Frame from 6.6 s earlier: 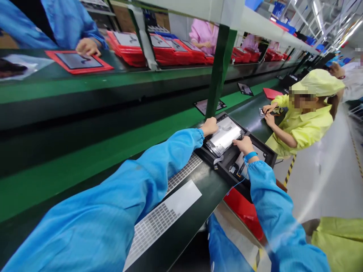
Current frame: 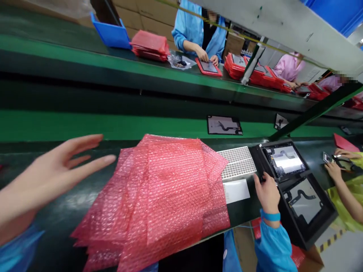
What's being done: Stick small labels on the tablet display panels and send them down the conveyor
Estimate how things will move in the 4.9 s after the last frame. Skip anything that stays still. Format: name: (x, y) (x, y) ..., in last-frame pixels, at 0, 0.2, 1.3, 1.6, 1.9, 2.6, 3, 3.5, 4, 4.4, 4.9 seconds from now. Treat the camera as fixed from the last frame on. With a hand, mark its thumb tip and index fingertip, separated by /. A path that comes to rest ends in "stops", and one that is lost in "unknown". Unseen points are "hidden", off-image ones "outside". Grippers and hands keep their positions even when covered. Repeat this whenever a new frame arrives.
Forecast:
tablet display panel: (224, 125) (224, 125) (182, 175) (155, 176) stops
black tweezers: hidden hidden (237, 162) (232, 161) (232, 183) (233, 156) (241, 154) (225, 149) (212, 155) (211, 154) (215, 149)
white sheet of small labels: (234, 155) (234, 155) (234, 155) (234, 155) (234, 155) (234, 155) (226, 160) (222, 155) (220, 153) (221, 154) (223, 154)
left hand: (118, 151)/(107, 136) (193, 129)/(186, 128) (177, 145)/(177, 144) (212, 178)/(217, 168) (209, 186)/(218, 174) (199, 189)/(203, 180) (194, 187)/(197, 179) (196, 190)/(201, 174) stops
right hand: (252, 175)/(259, 173) (255, 182)/(261, 177) (231, 155)/(231, 158) (229, 156)/(225, 163) (232, 170)/(225, 185) (232, 152)/(229, 155) (236, 150)/(236, 153) (220, 147)/(221, 147) (206, 154)/(208, 157) (205, 154)/(208, 157) (210, 146)/(213, 150)

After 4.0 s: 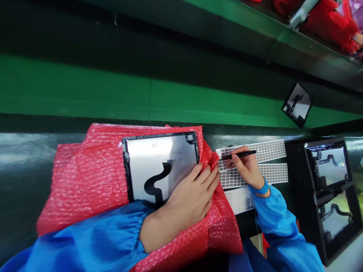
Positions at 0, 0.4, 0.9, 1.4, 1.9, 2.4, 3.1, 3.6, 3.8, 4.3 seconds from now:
black tweezers: (238, 155) (238, 154) (244, 146) (243, 140) (246, 156) (209, 154) (208, 155) (210, 151) (243, 152) (264, 183)
left hand: (215, 194)/(219, 173) (214, 196)/(219, 174) (213, 195)/(218, 176) (209, 199)/(217, 180) (201, 216)/(206, 195) (195, 197)/(193, 175) (192, 195)/(188, 173) (192, 192)/(187, 171) (192, 189)/(187, 165) (237, 241)/(240, 208)
right hand: (231, 155)/(232, 154) (230, 154)/(232, 154) (238, 143)/(239, 145) (240, 136)/(239, 138) (239, 152)/(238, 151) (201, 154)/(205, 155) (199, 155)/(202, 156) (203, 149)/(206, 151) (237, 149)/(237, 149) (259, 184)/(257, 181)

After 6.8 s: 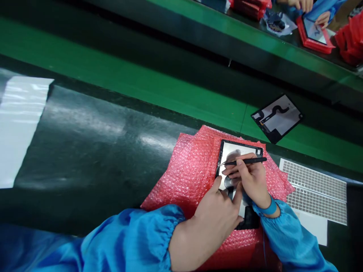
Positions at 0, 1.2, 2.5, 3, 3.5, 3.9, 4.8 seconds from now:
tablet display panel: (238, 181) (232, 181) (84, 146) stops
tablet display panel: (277, 118) (277, 118) hidden (241, 101) (222, 190) (228, 189) (228, 189)
pink bubble bag: hidden (237, 222) (165, 127) stops
black tweezers: (245, 162) (268, 179) hidden hidden hidden (320, 196) (297, 170)
left hand: (239, 216)/(236, 185) (216, 175)/(212, 181) unknown
right hand: (236, 157)/(236, 160) (266, 177)/(260, 176) unknown

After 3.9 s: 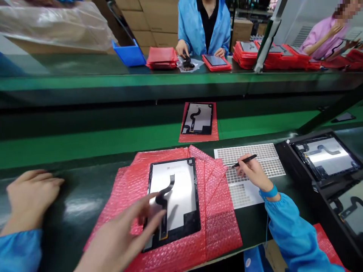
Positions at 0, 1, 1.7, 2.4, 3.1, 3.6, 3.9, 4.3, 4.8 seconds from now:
black tweezers: (244, 161) (227, 151) (226, 151) (210, 167) (207, 169) (207, 170) (207, 169) (232, 160) (257, 178)
left hand: (162, 215)/(159, 198) (227, 194)/(225, 176) (225, 193)/(220, 171) (208, 219)/(204, 201) (199, 214)/(198, 190) (199, 212)/(198, 188) (199, 211)/(196, 186) (198, 206)/(194, 183) (198, 204)/(193, 182)
right hand: (237, 160)/(239, 162) (220, 150)/(223, 153) (220, 150)/(224, 154) (204, 166)/(209, 168) (200, 170)/(205, 173) (199, 170)/(204, 173) (199, 168)/(204, 172) (225, 159)/(228, 162) (251, 178)/(253, 180)

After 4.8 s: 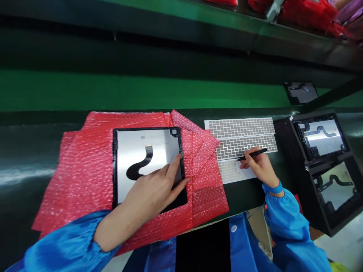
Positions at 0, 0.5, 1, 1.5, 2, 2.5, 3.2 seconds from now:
black tweezers: (252, 155) (256, 168) (255, 168) (258, 164) (135, 144) stops
left hand: (183, 177)/(177, 155) (189, 177)/(178, 154) (188, 177)/(177, 154) (188, 195)/(183, 166) (169, 194)/(166, 171) (71, 173)/(86, 160) outside
right hand: (245, 155)/(246, 156) (248, 168)/(249, 169) (247, 168)/(248, 169) (252, 161)/(253, 165) (113, 143)/(137, 146) stops

